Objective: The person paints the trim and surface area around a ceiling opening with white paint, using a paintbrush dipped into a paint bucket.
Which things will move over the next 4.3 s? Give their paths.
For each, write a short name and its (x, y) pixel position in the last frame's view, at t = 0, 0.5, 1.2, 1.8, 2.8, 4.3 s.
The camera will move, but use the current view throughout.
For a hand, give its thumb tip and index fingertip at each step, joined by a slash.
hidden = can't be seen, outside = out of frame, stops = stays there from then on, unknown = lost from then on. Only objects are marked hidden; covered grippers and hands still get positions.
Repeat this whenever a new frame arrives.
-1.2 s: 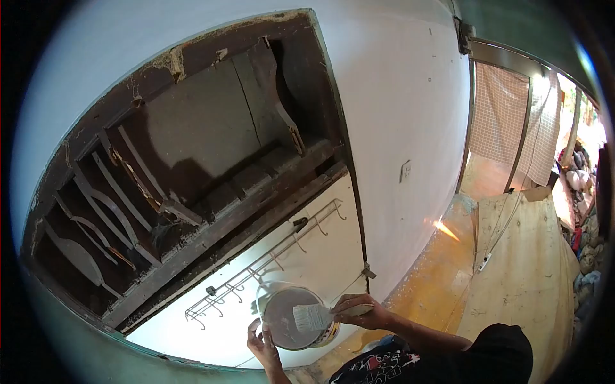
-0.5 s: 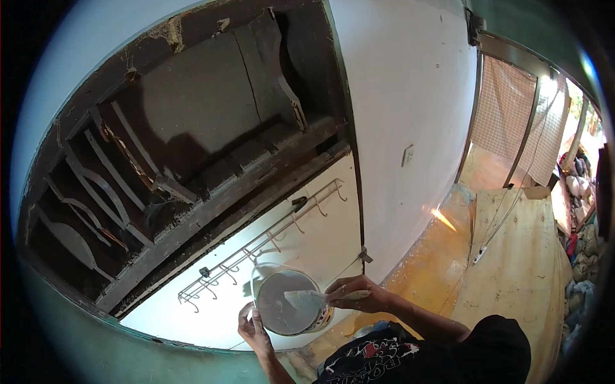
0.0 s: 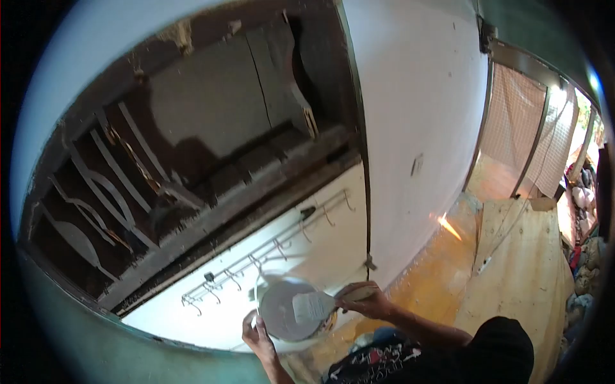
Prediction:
wide paintbrush with pale handle: (327, 304) (435, 41) outside outside outside outside
left hand: (259, 317)/(258, 313) (259, 309)/(258, 304) (261, 319)/(252, 314) (260, 330)/(245, 326) (271, 338)/(246, 323) (277, 312)/(261, 303)
right hand: (341, 303)/(335, 300) (459, 51)/(450, 45) outside outside outside outside

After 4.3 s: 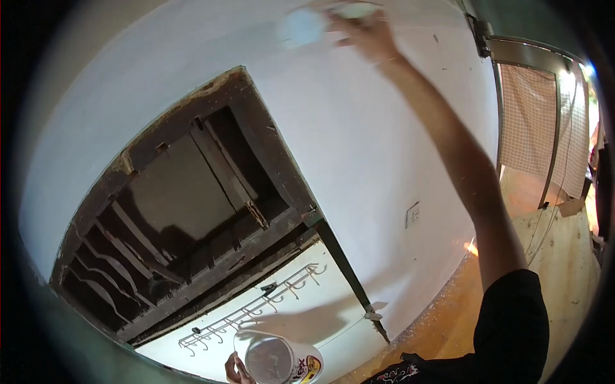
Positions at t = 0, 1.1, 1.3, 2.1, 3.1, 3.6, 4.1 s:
wide paintbrush with pale handle: (323, 21) outside outside outside outside (195, 61) (475, 239)
left hand: (240, 364)/(235, 355) (223, 372)/(225, 365) (221, 371)/(224, 363) (217, 376)/(218, 370) (217, 383)/(219, 377) (222, 370)/(223, 362) (228, 363)/(227, 359)
right hand: (332, 18)/(330, 16) outside outside outside outside (205, 70)/(188, 50) (475, 249)/(480, 240)

